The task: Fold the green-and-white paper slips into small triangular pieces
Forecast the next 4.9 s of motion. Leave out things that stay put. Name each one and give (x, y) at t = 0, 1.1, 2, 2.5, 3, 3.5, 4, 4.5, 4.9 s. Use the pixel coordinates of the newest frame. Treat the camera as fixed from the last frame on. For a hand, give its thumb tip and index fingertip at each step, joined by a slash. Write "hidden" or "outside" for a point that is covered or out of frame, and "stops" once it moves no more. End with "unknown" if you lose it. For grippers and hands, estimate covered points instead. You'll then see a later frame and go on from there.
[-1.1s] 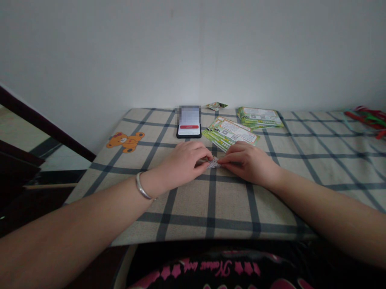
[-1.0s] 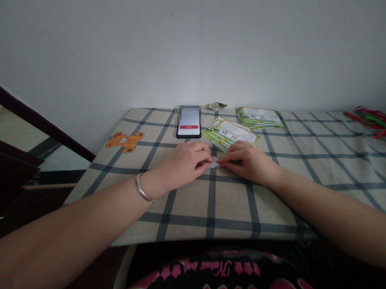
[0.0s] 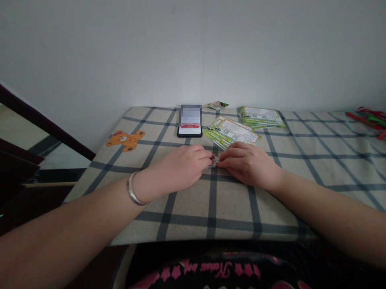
left hand: (203, 168)/(212, 164) (207, 170)/(213, 169) (202, 171)/(212, 168) (201, 172)/(209, 169) (191, 171)/(204, 173) (197, 171)/(199, 174) (207, 165)/(204, 166) (208, 169)/(210, 162) (208, 162)/(212, 158)
right hand: (226, 166)/(216, 167) (226, 168)/(218, 168) (227, 170)/(224, 170) (231, 167)/(227, 170) (235, 163)/(226, 170) (234, 168)/(224, 171) (220, 168)/(225, 168) (221, 164)/(221, 164) (223, 164)/(223, 164)

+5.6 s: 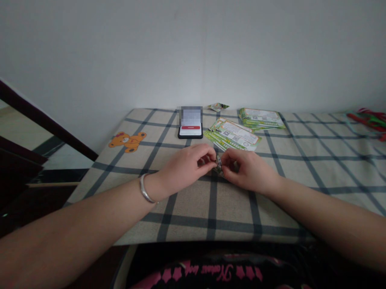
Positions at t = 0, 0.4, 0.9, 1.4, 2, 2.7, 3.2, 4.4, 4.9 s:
folded green-and-white paper triangle: (218, 163) (218, 162) (217, 162) (217, 165) (215, 165) (215, 167) (214, 170) (216, 162) (217, 164)
left hand: (213, 165)/(213, 162) (217, 165)/(216, 160) (216, 165)/(215, 159) (214, 163)/(215, 158) (210, 163)/(217, 158) (205, 167)/(215, 164) (207, 167)/(217, 167) (213, 164)/(212, 165) (212, 165)/(208, 168)
right hand: (225, 170)/(224, 169) (222, 170)/(223, 169) (222, 170)/(223, 168) (223, 167)/(222, 164) (222, 162)/(220, 162) (221, 166)/(217, 162) (223, 167)/(218, 167) (222, 164)/(221, 164) (223, 167)/(221, 170)

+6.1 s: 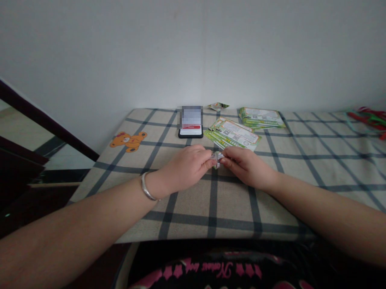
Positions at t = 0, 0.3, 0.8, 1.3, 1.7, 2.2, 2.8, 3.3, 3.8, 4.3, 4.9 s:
folded green-and-white paper triangle: (217, 158) (217, 157) (216, 161) (217, 159) (220, 161) (218, 163) (218, 163) (219, 160) (217, 162) (219, 231) (219, 231)
left hand: (215, 161)/(206, 169) (215, 159)/(209, 169) (215, 157)/(207, 172) (213, 156)/(216, 154) (218, 163)/(215, 162) (217, 163)/(215, 165) (215, 162)/(214, 165) (212, 160)/(214, 161) (207, 157)/(218, 157) (200, 149)/(207, 151) (205, 157)/(209, 159)
right hand: (220, 160)/(226, 168) (220, 162)/(224, 166) (222, 168)/(217, 165) (222, 162)/(223, 162) (220, 163)/(219, 163) (221, 166)/(219, 164) (224, 166)/(221, 165) (225, 166)/(223, 165) (229, 161)/(226, 161) (227, 160)/(221, 160) (229, 154)/(224, 151)

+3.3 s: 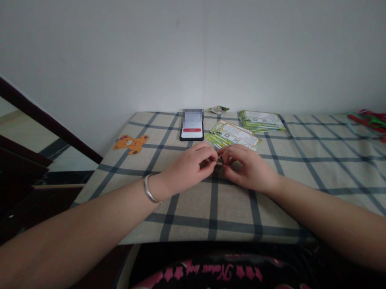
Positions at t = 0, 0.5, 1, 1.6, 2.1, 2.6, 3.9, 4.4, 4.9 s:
folded green-and-white paper triangle: (220, 163) (218, 164) (220, 234) stops
green-and-white printed paper slip: (235, 136) (235, 136) (235, 136) (235, 136) (234, 132) (235, 134) (223, 145) (224, 153) (218, 156)
left hand: (212, 163)/(215, 164) (208, 159)/(218, 160) (201, 152)/(207, 154) (206, 160)/(210, 161) (206, 160)/(211, 161) (206, 160)/(211, 161) (202, 157)/(211, 145) (204, 158)/(209, 156) (200, 153)/(211, 147)
right hand: (225, 168)/(223, 167) (229, 164)/(227, 164) (227, 162)/(222, 162) (230, 157)/(224, 154) (240, 155)/(234, 141) (249, 155)/(239, 139) (238, 155)/(233, 154) (232, 172)/(227, 165) (232, 175)/(228, 175)

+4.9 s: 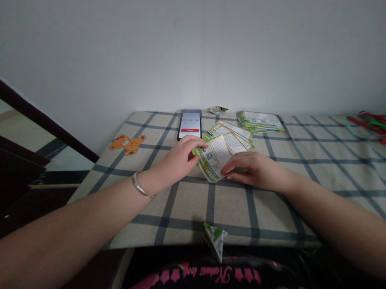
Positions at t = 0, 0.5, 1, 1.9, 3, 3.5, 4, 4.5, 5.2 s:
green-and-white printed paper slip: (215, 158) (215, 158) (216, 161) (216, 164) (216, 164) (216, 164) (216, 163) (215, 163) (206, 168)
left hand: (197, 155)/(208, 149) (200, 155)/(209, 143) (210, 163)/(212, 152) (206, 158)/(210, 150) (204, 157)/(205, 151) (203, 156)/(204, 152) (202, 156)/(202, 152) (202, 154)/(202, 154) (192, 156)/(200, 156)
right hand: (229, 178)/(225, 178) (228, 163)/(228, 163) (225, 160)/(226, 161) (230, 160)/(227, 151) (229, 158)/(229, 152) (230, 158)/(229, 153) (230, 157)/(229, 153) (230, 158)/(228, 155) (226, 164)/(223, 158)

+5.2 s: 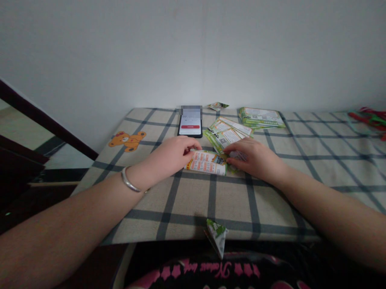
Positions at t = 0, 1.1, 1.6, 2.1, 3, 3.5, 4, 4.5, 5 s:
left hand: (193, 152)/(201, 152) (198, 151)/(203, 147) (199, 153)/(203, 151) (200, 154)/(202, 152) (200, 156)/(205, 160) (197, 160)/(206, 163) (206, 162)/(201, 164) stops
right hand: (227, 160)/(224, 154) (231, 153)/(228, 151) (232, 153)/(229, 153) (229, 154)/(227, 154) (229, 155)/(222, 158) (238, 160)/(223, 161) (221, 166)/(224, 162) (219, 165)/(224, 161) (219, 167)/(216, 166)

